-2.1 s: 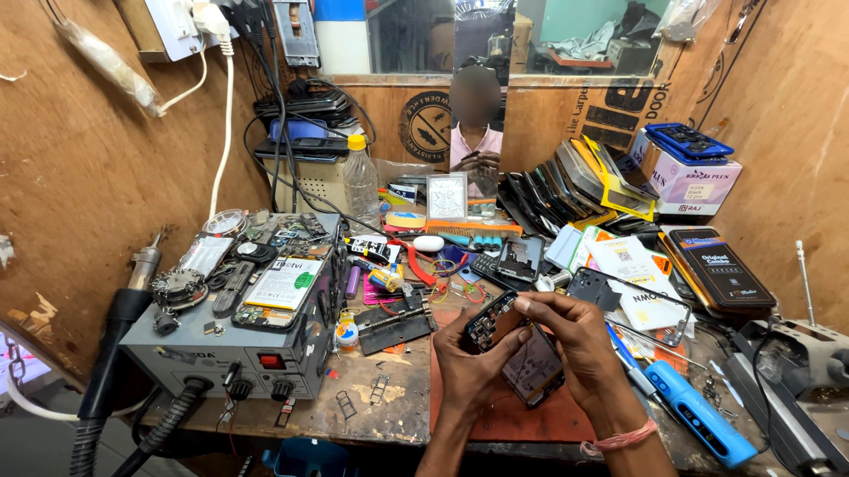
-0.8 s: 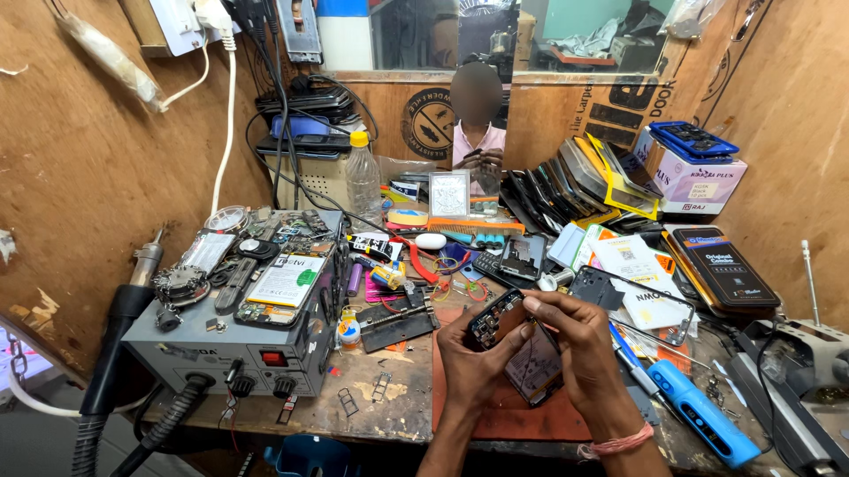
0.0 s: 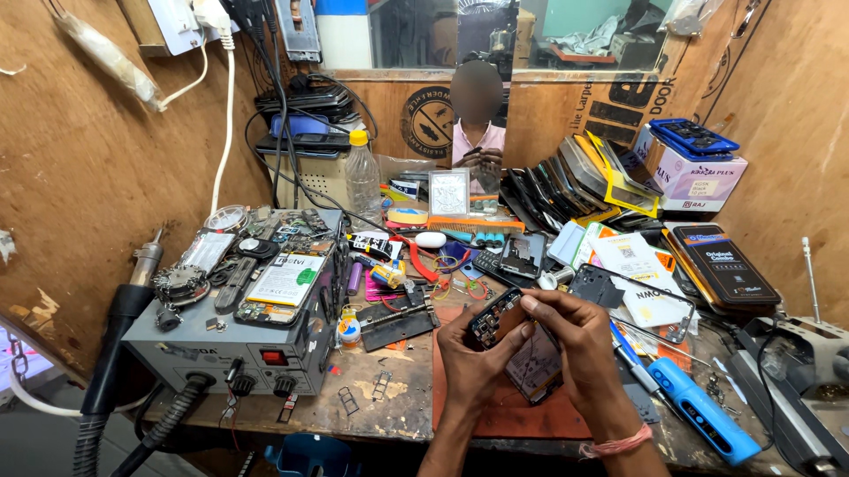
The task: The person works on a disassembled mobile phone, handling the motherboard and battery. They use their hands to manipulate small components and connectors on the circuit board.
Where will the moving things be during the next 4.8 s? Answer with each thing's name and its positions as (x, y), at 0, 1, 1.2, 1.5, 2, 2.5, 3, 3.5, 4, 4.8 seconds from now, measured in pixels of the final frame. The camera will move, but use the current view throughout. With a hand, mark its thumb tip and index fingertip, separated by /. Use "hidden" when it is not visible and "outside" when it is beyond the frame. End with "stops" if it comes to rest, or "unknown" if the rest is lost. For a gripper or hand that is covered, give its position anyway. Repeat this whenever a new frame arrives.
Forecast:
opened smartphone with exposed motherboard: (520, 344) (512, 342) (510, 342) (510, 342) (509, 341) (508, 341) (507, 341) (506, 341) (506, 342) (502, 348)
white phone battery with yellow edges: (535, 360) (525, 357) (521, 357) (521, 357) (520, 355) (520, 357) (518, 357) (517, 357) stops
left hand: (529, 329)/(515, 306) (510, 302)/(509, 292) (506, 299)/(505, 290) (503, 296)/(499, 286) (505, 295)/(502, 285) (502, 295)/(499, 286) (499, 295)/(494, 289) (500, 297)/(498, 287) (499, 297)/(497, 288) (496, 305)/(494, 293)
right hand: (532, 305)/(523, 295) (525, 312)/(519, 299) (521, 308)/(515, 294) (519, 304)/(513, 292) (519, 300)/(512, 290) (516, 301)/(511, 290) (511, 306)/(506, 289) (513, 302)/(508, 286) (513, 305)/(509, 287) (509, 308)/(505, 293)

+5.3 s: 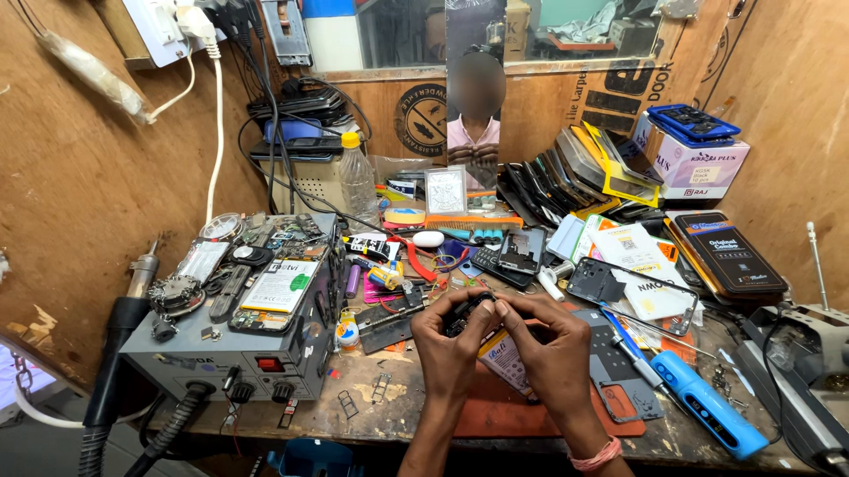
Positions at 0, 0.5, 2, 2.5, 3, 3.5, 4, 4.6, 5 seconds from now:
opened smartphone with exposed motherboard: (496, 347) (495, 347) (496, 347) (498, 345) (506, 340) (510, 375) (503, 377) stops
white phone battery with yellow edges: (507, 360) (506, 360) (506, 359) (510, 358) (519, 344) (526, 376) (518, 379) (508, 381) (510, 379)
left hand: (487, 304)/(487, 293) (490, 298)/(490, 291) (487, 300)/(487, 290) (490, 305)/(486, 290) (475, 308)/(468, 298) (473, 400)/(459, 304) (470, 410)/(458, 311) (469, 409)/(451, 355) (467, 411)/(454, 345)
right hand: (501, 309)/(497, 292) (498, 311)/(497, 294) (500, 309)/(498, 290) (505, 308)/(503, 287) (499, 377)/(520, 302) (528, 415)/(522, 344) (505, 383)/(504, 345) (514, 360)/(520, 354) (509, 364)/(509, 354)

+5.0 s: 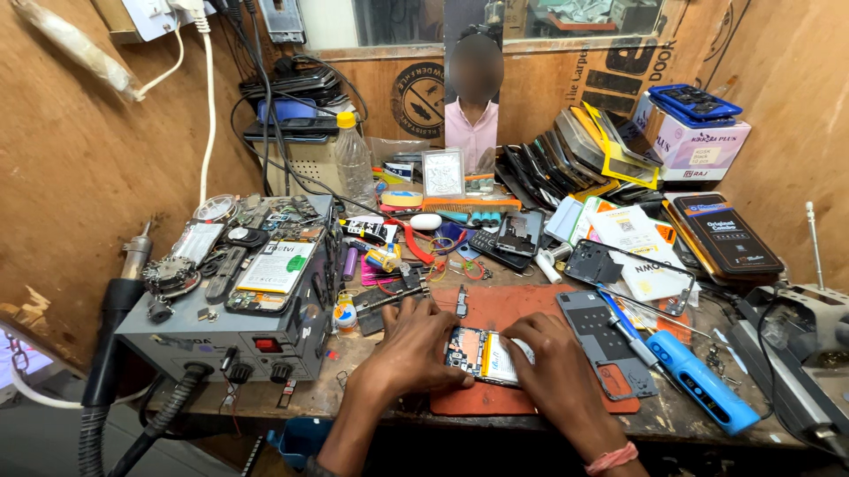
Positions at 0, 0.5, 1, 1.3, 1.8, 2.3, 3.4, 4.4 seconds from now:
opened smartphone with exposed motherboard: (496, 356) (496, 357) (500, 355) (504, 352) (503, 353) (503, 353) (503, 350) (505, 327)
white phone battery with yellow edges: (508, 359) (511, 358) (514, 358) (516, 355) (517, 356) (517, 356) (516, 355) (509, 339)
left hand: (465, 391)/(452, 327) (455, 377)/(450, 330) (477, 331)/(477, 324) (475, 325)/(476, 326) (479, 335)/(476, 331) (481, 335)/(477, 326) (479, 332)/(477, 325) (492, 319)/(474, 306)
right hand: (507, 344)/(507, 335) (517, 329)/(517, 303) (505, 385)/(516, 326) (503, 383)/(520, 323) (504, 382)/(523, 321) (502, 383)/(523, 322) (503, 388)/(517, 302) (515, 324)/(530, 320)

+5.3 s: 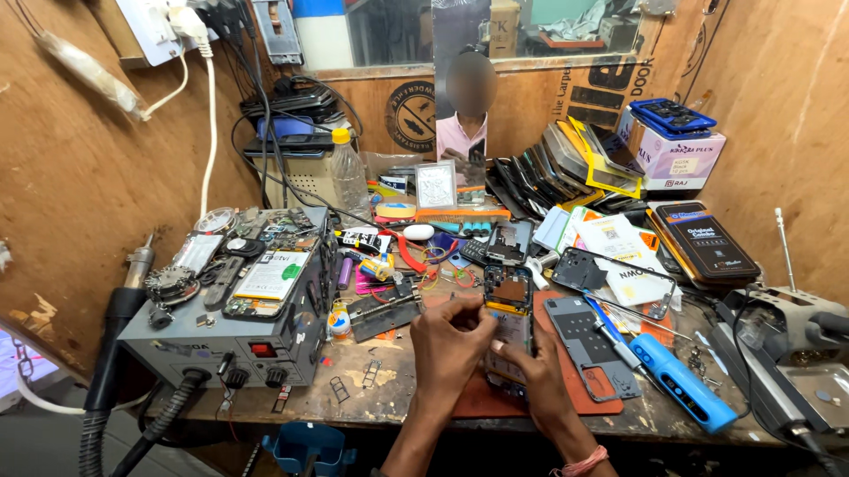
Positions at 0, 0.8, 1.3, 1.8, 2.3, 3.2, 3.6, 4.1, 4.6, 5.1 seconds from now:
opened smartphone with exposed motherboard: (505, 329) (508, 333) (515, 334) (527, 333) (523, 334) (512, 341) (511, 340) (514, 339) (500, 348) (508, 362)
white phone battery with yellow edges: (507, 341) (507, 345) (511, 347) (459, 332) (463, 362) stops
left hand: (485, 310)/(480, 298) (486, 316)/(478, 324) (497, 317)/(489, 318) (440, 306)/(432, 312) (479, 292)/(476, 285) (486, 312)/(494, 270) (484, 316)/(490, 268) (490, 313)/(492, 261) (479, 298)/(473, 284) (483, 317)/(475, 308)
right hand: (499, 345)/(494, 318) (542, 319)/(503, 315) (552, 312)/(506, 313) (569, 310)/(507, 310) (564, 310)/(503, 311) (546, 314)/(501, 316) (542, 316)/(500, 315) (550, 315)/(510, 309) (530, 304)/(500, 310) (527, 314)/(532, 339)

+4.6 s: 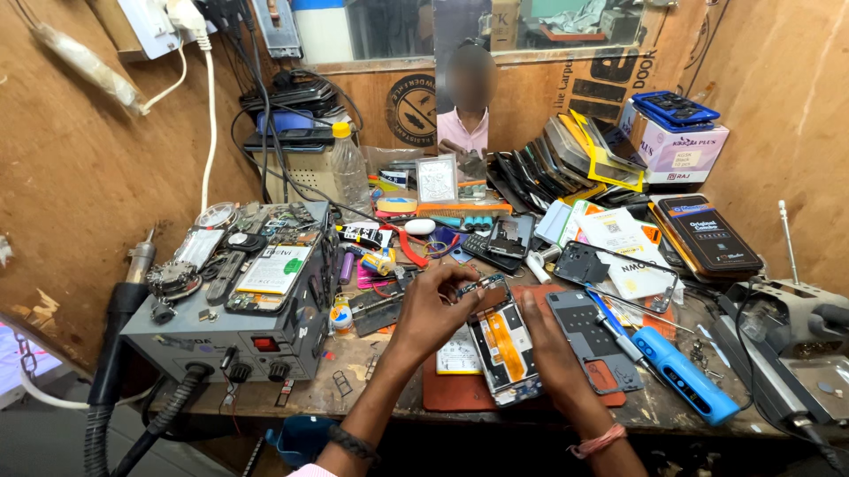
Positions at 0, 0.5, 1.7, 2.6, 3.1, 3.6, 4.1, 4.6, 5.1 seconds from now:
opened smartphone with exposed motherboard: (501, 341) (509, 354) (521, 365) (515, 364) (517, 363) (518, 366) (519, 368) (512, 365) (512, 364)
left hand: (480, 291)/(474, 276) (484, 310)/(476, 300) (500, 323)/(483, 312) (500, 312)/(488, 300) (492, 318)/(481, 300) (494, 315)/(483, 298) (502, 317)/(491, 304) (494, 309)/(489, 303) (503, 316)/(487, 297)
right hand: (531, 297)/(501, 303) (528, 306)/(533, 331) (540, 326)/(542, 313) (522, 313)/(534, 310) (512, 315)/(527, 304) (531, 312)/(536, 302) (554, 310)/(563, 312) (542, 334)/(547, 318) (526, 314)/(522, 301)

